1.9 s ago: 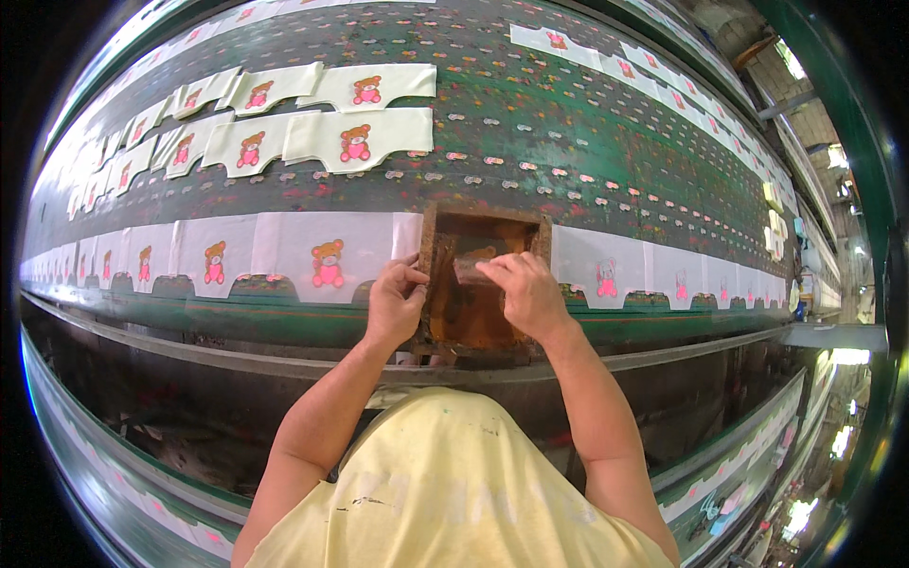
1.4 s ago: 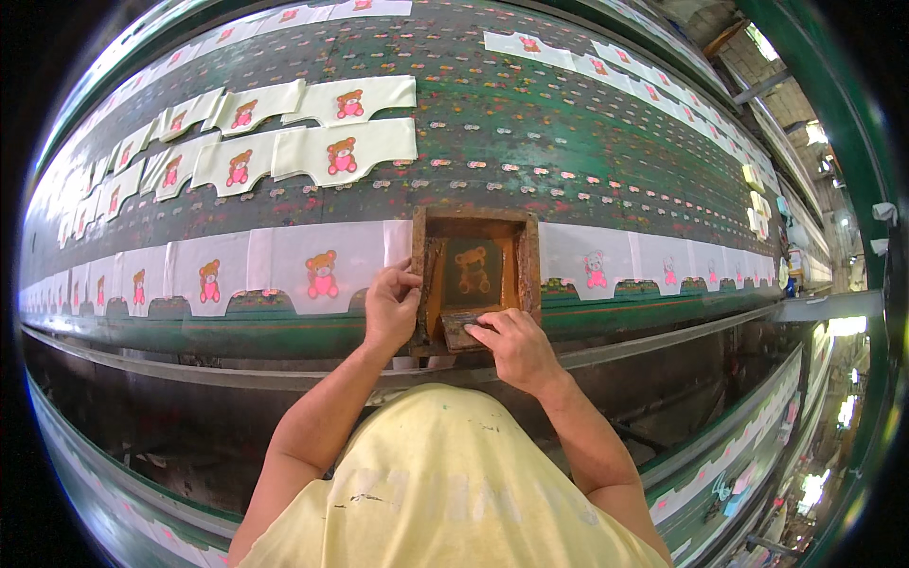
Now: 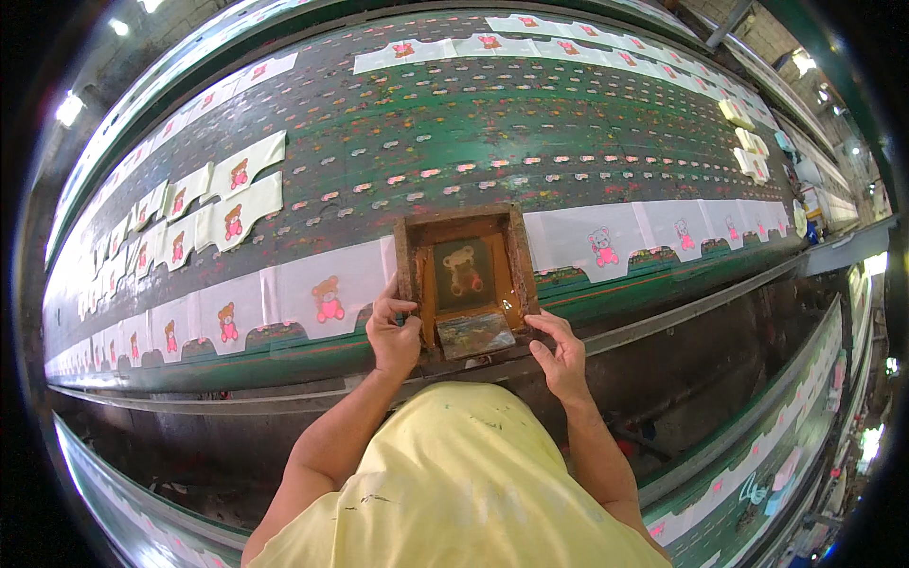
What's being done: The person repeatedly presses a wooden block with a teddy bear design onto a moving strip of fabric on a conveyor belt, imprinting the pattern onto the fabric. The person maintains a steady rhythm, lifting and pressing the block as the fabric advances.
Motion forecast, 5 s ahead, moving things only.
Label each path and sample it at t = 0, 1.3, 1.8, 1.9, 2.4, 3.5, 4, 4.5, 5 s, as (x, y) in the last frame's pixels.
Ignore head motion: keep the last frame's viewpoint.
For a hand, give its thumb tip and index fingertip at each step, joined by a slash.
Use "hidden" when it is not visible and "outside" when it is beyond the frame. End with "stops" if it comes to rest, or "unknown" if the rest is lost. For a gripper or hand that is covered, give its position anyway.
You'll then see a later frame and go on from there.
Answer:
wooden screen-printing frame with teddy bear stencil: (466, 284) (470, 281) (478, 280) (478, 282) (479, 279) (503, 275) (599, 260) (603, 260) (606, 257)
small ink-stained squeegee: (473, 335) (475, 328) (470, 243) (471, 247) (477, 310) (511, 332) (607, 305) stops
left hand: (410, 318)/(409, 309) (416, 314)/(414, 307) (424, 298)/(422, 289) (422, 300)/(422, 293) (425, 302)/(424, 298) (446, 314)/(452, 306) (544, 290)/(549, 282) (545, 287)/(547, 280) (549, 283)/(549, 281)
right hand: (527, 344)/(530, 319) (495, 332)/(479, 322) (496, 234)/(475, 227) (496, 237)/(471, 230) (504, 312)/(476, 302) (558, 340)/(559, 314) (643, 314)/(644, 291) (653, 312)/(654, 292) (640, 317)/(643, 299)

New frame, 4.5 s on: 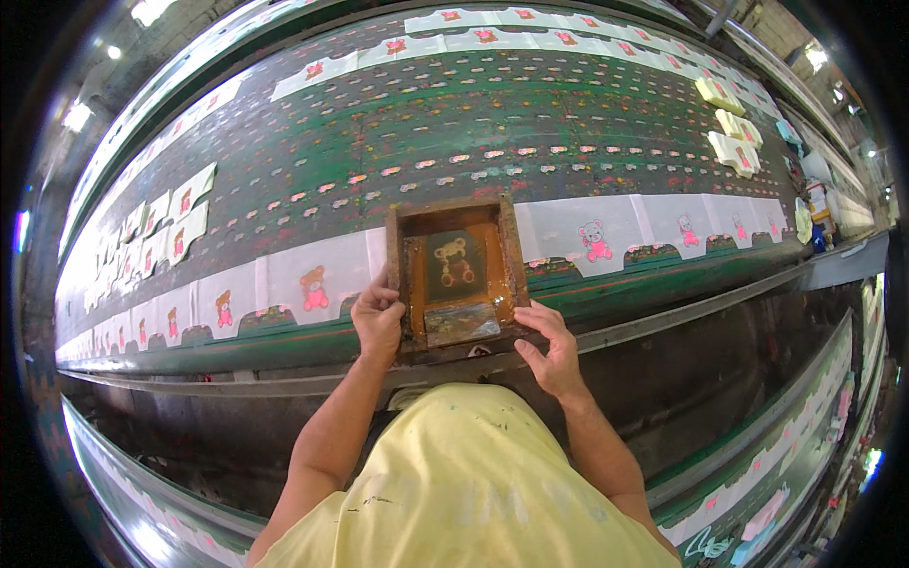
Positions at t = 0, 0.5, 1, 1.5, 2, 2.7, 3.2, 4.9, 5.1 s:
wooden screen-printing frame with teddy bear stencil: (456, 275) (458, 273) (464, 270) (457, 269) (458, 273) (461, 268) (459, 271) (595, 256) (585, 255)
small ink-stained squeegee: (462, 324) (462, 322) (458, 319) (463, 299) (450, 243) (458, 310) (460, 323) (607, 298) (606, 293)
left hand: (400, 304)/(395, 297) (407, 299)/(403, 297) (415, 297)/(410, 296) (404, 303)/(395, 271) (405, 299)/(399, 269) (406, 298)/(402, 267) (406, 303)/(407, 281) (535, 289)/(535, 283) (538, 286)/(537, 283)
right hand: (516, 341)/(518, 316) (488, 347)/(487, 326) (487, 328)/(472, 312) (490, 281)/(468, 274) (476, 233)/(451, 225) (488, 318)/(458, 306) (489, 344)/(485, 312) (624, 322)/(623, 301) (625, 307)/(617, 293)

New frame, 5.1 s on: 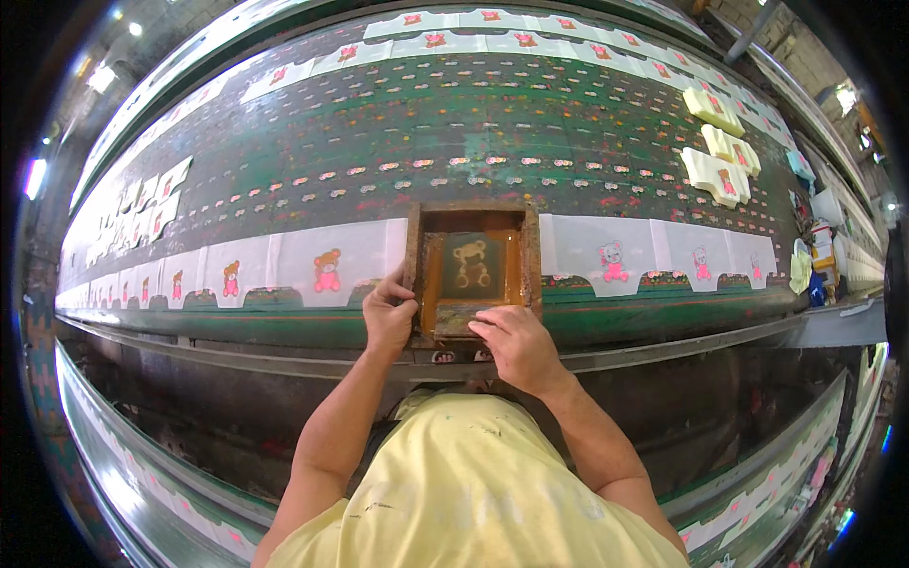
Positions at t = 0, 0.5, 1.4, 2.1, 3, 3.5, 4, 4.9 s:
wooden screen-printing frame with teddy bear stencil: (473, 275) (477, 272) (477, 273) (483, 276) (610, 272) (604, 269) (610, 270) (599, 274)
small ink-stained squeegee: (464, 322) (472, 291) (463, 312) (482, 333) (617, 316) (622, 315) (621, 312) (617, 243)
left hand: (414, 302)/(409, 299) (423, 299)/(419, 298) (425, 301)/(423, 300) (427, 303)/(424, 304) (551, 295)/(551, 292) (558, 288)/(555, 287) (564, 291)/(563, 291) (555, 296)/(553, 294)
right hand: (489, 341)/(475, 324) (510, 284)/(490, 272) (497, 318)/(471, 304) (527, 337)/(539, 309) (654, 330)/(658, 309) (627, 339)/(627, 317) (647, 305)/(632, 294) (635, 239)/(614, 230)

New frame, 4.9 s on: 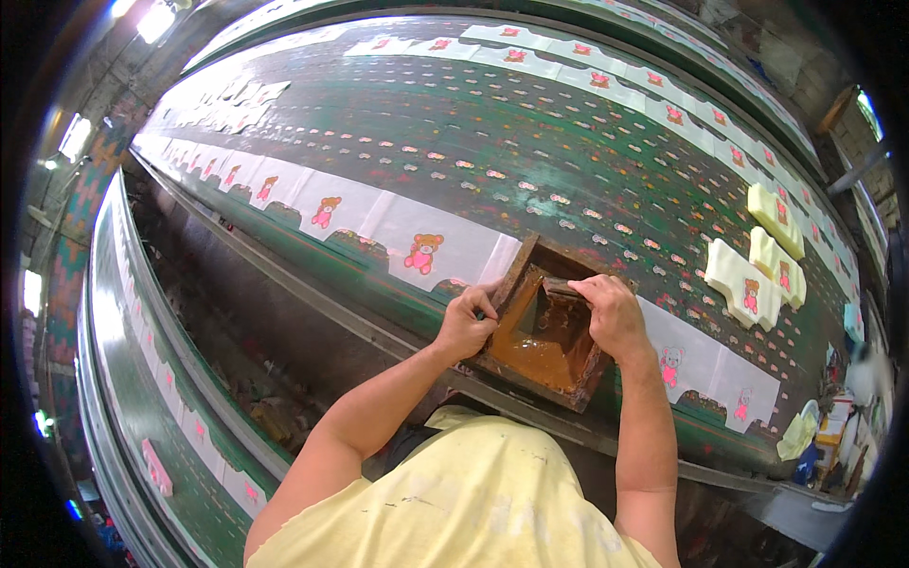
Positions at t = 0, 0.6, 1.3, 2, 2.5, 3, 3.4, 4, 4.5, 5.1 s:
wooden screen-printing frame with teddy bear stencil: (547, 321) (554, 324) (555, 320) (623, 353) (665, 375) (657, 370) (659, 370) (657, 370) (655, 368) (661, 373)
small ink-stained squeegee: (565, 294) (568, 293) (527, 361) (600, 404) (650, 419) (649, 418) (649, 418) (647, 411) (649, 411) (674, 353)
left hand: (493, 320)/(489, 316) (491, 320)/(494, 314) (494, 318)/(506, 303) (556, 352)/(563, 350) (605, 372)/(609, 368) (604, 374)/(606, 371) (606, 375)/(608, 372) (602, 376)/(602, 374) (599, 373)/(600, 371) (608, 377)/(611, 376)
right hand: (595, 302)/(574, 282) (591, 308)/(574, 284) (534, 385)/(529, 361) (627, 431)/(643, 412) (682, 441)/(691, 426) (658, 397)/(676, 368) (652, 382)/(669, 354) (662, 436)/(660, 418) (674, 416)/(665, 401) (697, 363)/(686, 343)

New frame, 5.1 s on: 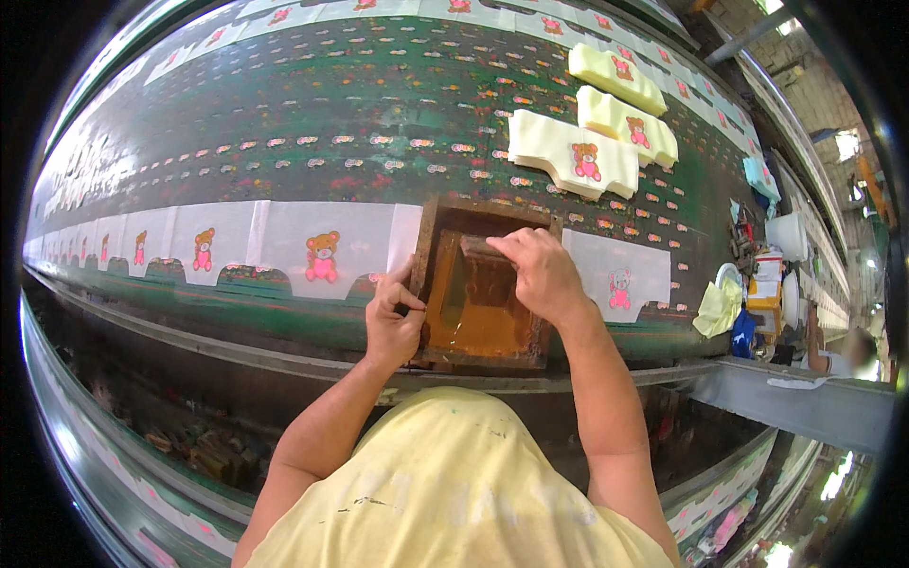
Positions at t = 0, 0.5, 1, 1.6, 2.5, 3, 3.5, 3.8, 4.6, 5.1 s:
wooden screen-printing frame with teddy bear stencil: (483, 284) (484, 282) (484, 285) (583, 295) (603, 293) (608, 292) (608, 295) (605, 293) (624, 297) (625, 297)
small ink-stained squeegee: (489, 257) (473, 335) (476, 341) (571, 346) (615, 341) (621, 291) (618, 297) (612, 342) (617, 353) (616, 354)
left hand: (418, 307)/(415, 306) (418, 306)/(416, 304) (416, 305)/(415, 304) (517, 313)/(522, 313) (551, 311)/(553, 311) (555, 312)/(558, 311) (556, 317)/(560, 315) (553, 315)/(558, 312) (570, 326)/(576, 325) (570, 327)/(576, 327)
right hand: (522, 262)/(496, 242) (497, 352)/(473, 330) (515, 369)/(529, 342) (610, 371)/(617, 348) (628, 358)/(626, 344) (645, 290)/(635, 277) (639, 309)/(623, 294) (625, 354)/(613, 340) (618, 329)/(634, 290) (672, 324)/(684, 301)

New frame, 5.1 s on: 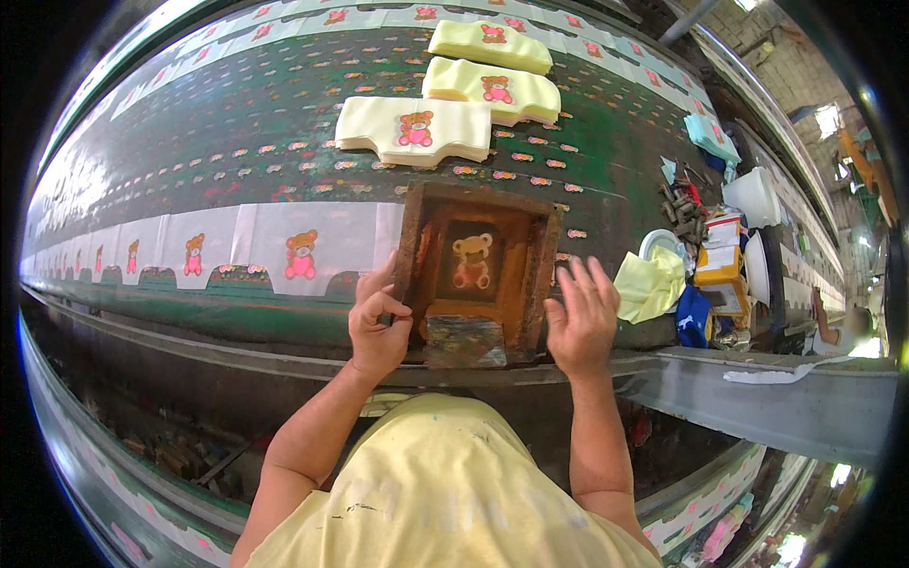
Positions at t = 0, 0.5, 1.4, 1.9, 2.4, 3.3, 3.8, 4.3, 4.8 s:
wooden screen-printing frame with teddy bear stencil: (473, 273) (470, 261) (591, 488) outside outside outside (674, 544) (748, 460) (771, 406)
small ink-stained squeegee: (464, 342) (465, 329) (535, 504) (521, 567) outside (617, 559) (668, 530) (735, 455) (759, 410)
left hand: (404, 310)/(401, 309) (393, 287)/(382, 287) (544, 434)/(553, 435) (586, 541)/(580, 545) outside (650, 544)/(643, 543) (697, 510)/(691, 512) (756, 427)/(755, 426) (775, 373)/(771, 375)
right hand: (539, 301)/(561, 271) (572, 351)/(591, 332) (570, 555)/(585, 530) outside outside outside outside (732, 495)/(728, 492) (764, 438)/(761, 434)

